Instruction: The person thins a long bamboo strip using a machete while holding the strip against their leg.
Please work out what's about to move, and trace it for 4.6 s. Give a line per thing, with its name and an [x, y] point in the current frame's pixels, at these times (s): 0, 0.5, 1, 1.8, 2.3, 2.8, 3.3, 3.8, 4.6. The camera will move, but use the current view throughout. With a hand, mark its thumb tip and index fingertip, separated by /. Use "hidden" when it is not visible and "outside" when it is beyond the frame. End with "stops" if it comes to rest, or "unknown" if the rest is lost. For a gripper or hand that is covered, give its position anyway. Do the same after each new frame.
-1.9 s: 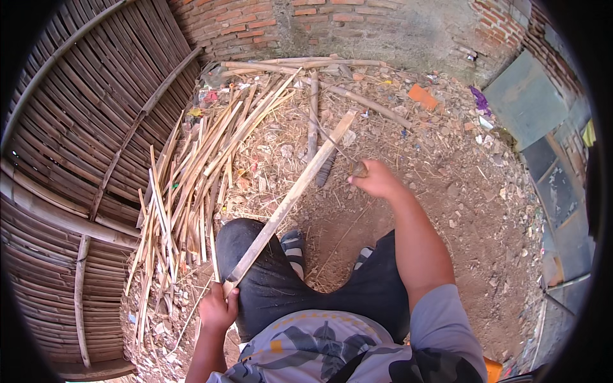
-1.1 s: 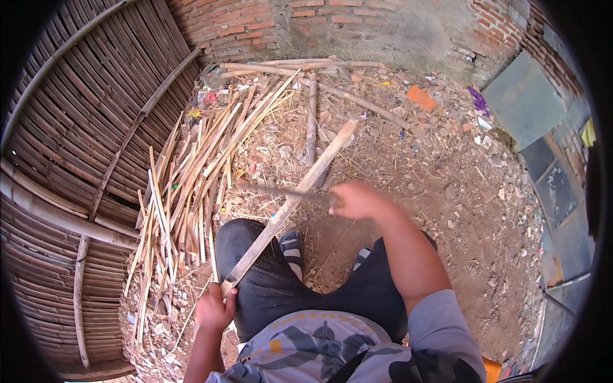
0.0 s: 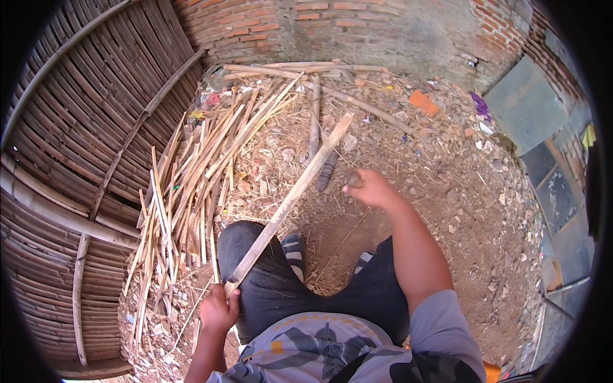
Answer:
machete with wooden handle: [330, 160] [340, 145] [328, 165] [327, 157] [324, 150] [287, 204] [270, 237] [275, 221] [329, 160]
right hand: [344, 192]/[351, 185] [357, 183]/[366, 175] [344, 199]/[348, 189] [344, 193]/[353, 184] [348, 185]/[351, 179] [331, 215]/[330, 205] [322, 225]/[314, 222] [318, 226]/[320, 216] [343, 196]/[348, 187]

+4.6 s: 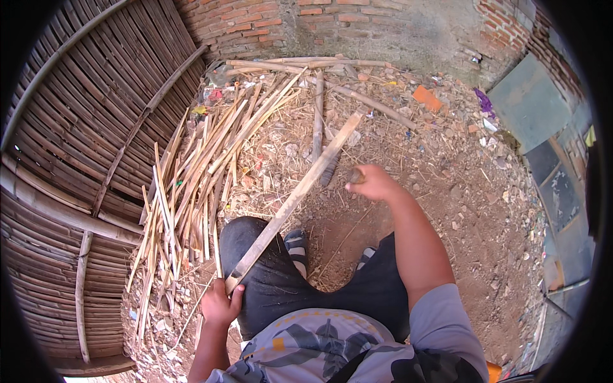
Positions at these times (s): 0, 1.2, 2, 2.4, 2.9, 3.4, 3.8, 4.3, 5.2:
machete with wooden handle: [331, 155] [340, 146] [295, 188] [327, 150] [314, 167] [290, 197] [284, 214] [307, 177] [322, 172]
right hand: [345, 191]/[350, 181] [352, 181]/[356, 174] [331, 211]/[334, 200] [348, 187]/[352, 177] [341, 194]/[344, 186] [334, 211]/[335, 200] [330, 222]/[330, 209] [341, 202]/[343, 192] [345, 197]/[346, 184]

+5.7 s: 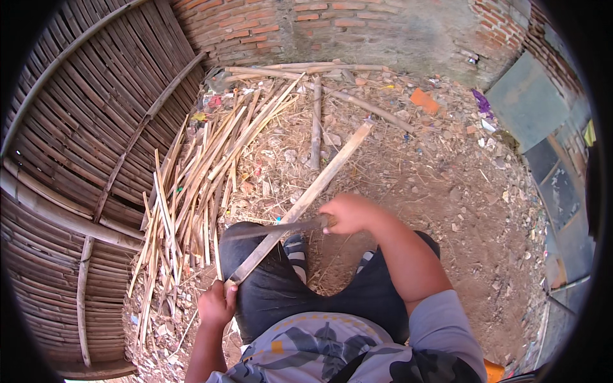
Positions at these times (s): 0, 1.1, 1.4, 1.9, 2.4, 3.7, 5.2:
machete with wooden handle: [280, 228] [291, 197] [319, 175] [282, 225] [284, 209] [281, 232] [370, 120]
right hand: [327, 230]/[328, 218] [329, 220]/[333, 207] [341, 199]/[345, 188] [324, 228]/[326, 214] [328, 221]/[330, 208] [327, 230]/[328, 215] [370, 166]/[380, 163]

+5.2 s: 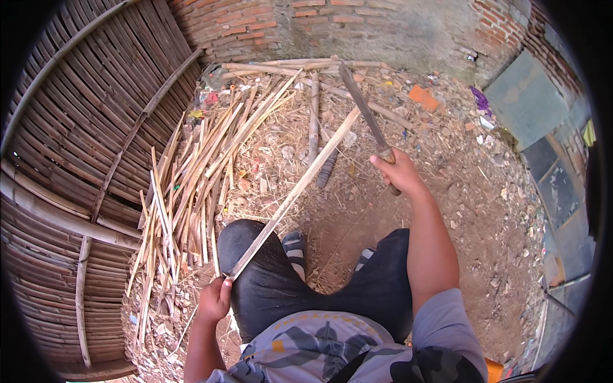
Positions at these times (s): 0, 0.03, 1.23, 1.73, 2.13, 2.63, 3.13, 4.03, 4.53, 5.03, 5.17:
long pale bamboo strip: [294, 194] [292, 194] [289, 188] [289, 182] [287, 183] [287, 189] [288, 183] [287, 181] [289, 188] stops
machete with wooden handle: [368, 117] [364, 115] [359, 113] [309, 156] [299, 167] [351, 117] [334, 125] [321, 138] [357, 111] [287, 190] [336, 126]
right hand: [368, 163]/[379, 160] [366, 164]/[375, 162] [361, 162]/[369, 158] [339, 188]/[347, 178] [332, 199]/[338, 186] [354, 170]/[359, 165] [346, 174]/[354, 168] [336, 186]/[343, 180] [353, 168]/[360, 163] [329, 205]/[333, 194] [348, 175]/[356, 169]

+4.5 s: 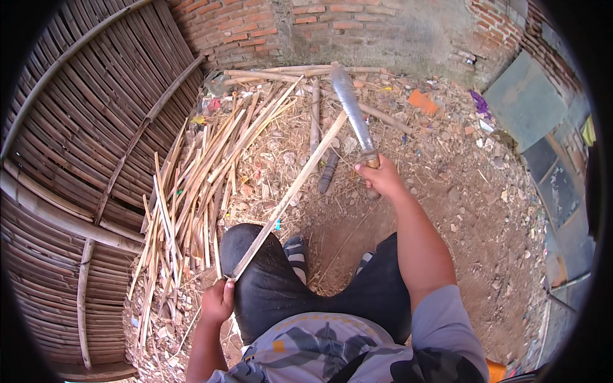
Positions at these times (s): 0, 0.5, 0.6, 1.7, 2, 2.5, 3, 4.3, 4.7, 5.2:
machete with wooden handle: [355, 117] [288, 195] [335, 132] [276, 212] [339, 129] [274, 219] [294, 179] [321, 146] [307, 165] [269, 219]
right hand: [352, 172]/[359, 168] [329, 209]/[332, 198] [348, 179]/[355, 174] [323, 218]/[324, 206] [350, 177]/[356, 174] [323, 221]/[320, 210] [328, 209]/[330, 197] [339, 191]/[343, 182] [336, 193]/[342, 185] [314, 223]/[317, 207]

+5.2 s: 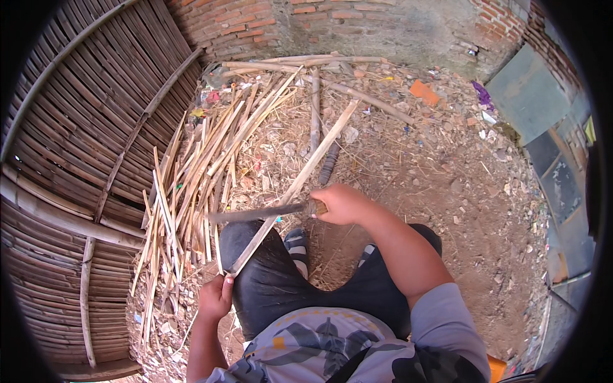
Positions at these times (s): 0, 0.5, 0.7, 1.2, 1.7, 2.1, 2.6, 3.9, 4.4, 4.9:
long pale bamboo strip: [293, 189] [286, 178] [288, 182] [289, 184] [296, 186] [293, 188] [294, 192] [294, 189] [295, 184] [290, 181]
machete with wooden handle: [270, 212] [321, 136] [268, 220] [297, 164] [341, 122] [283, 190] [272, 209] [269, 213] [285, 188] [275, 204]
right hand: [316, 215]/[319, 199] [341, 181]/[346, 172] [319, 214]/[319, 200] [332, 193]/[337, 182] [357, 169]/[364, 164] [330, 196]/[330, 185] [321, 213]/[321, 199] [322, 210]/[322, 195] [323, 208]/[326, 190] [329, 211]/[329, 195]

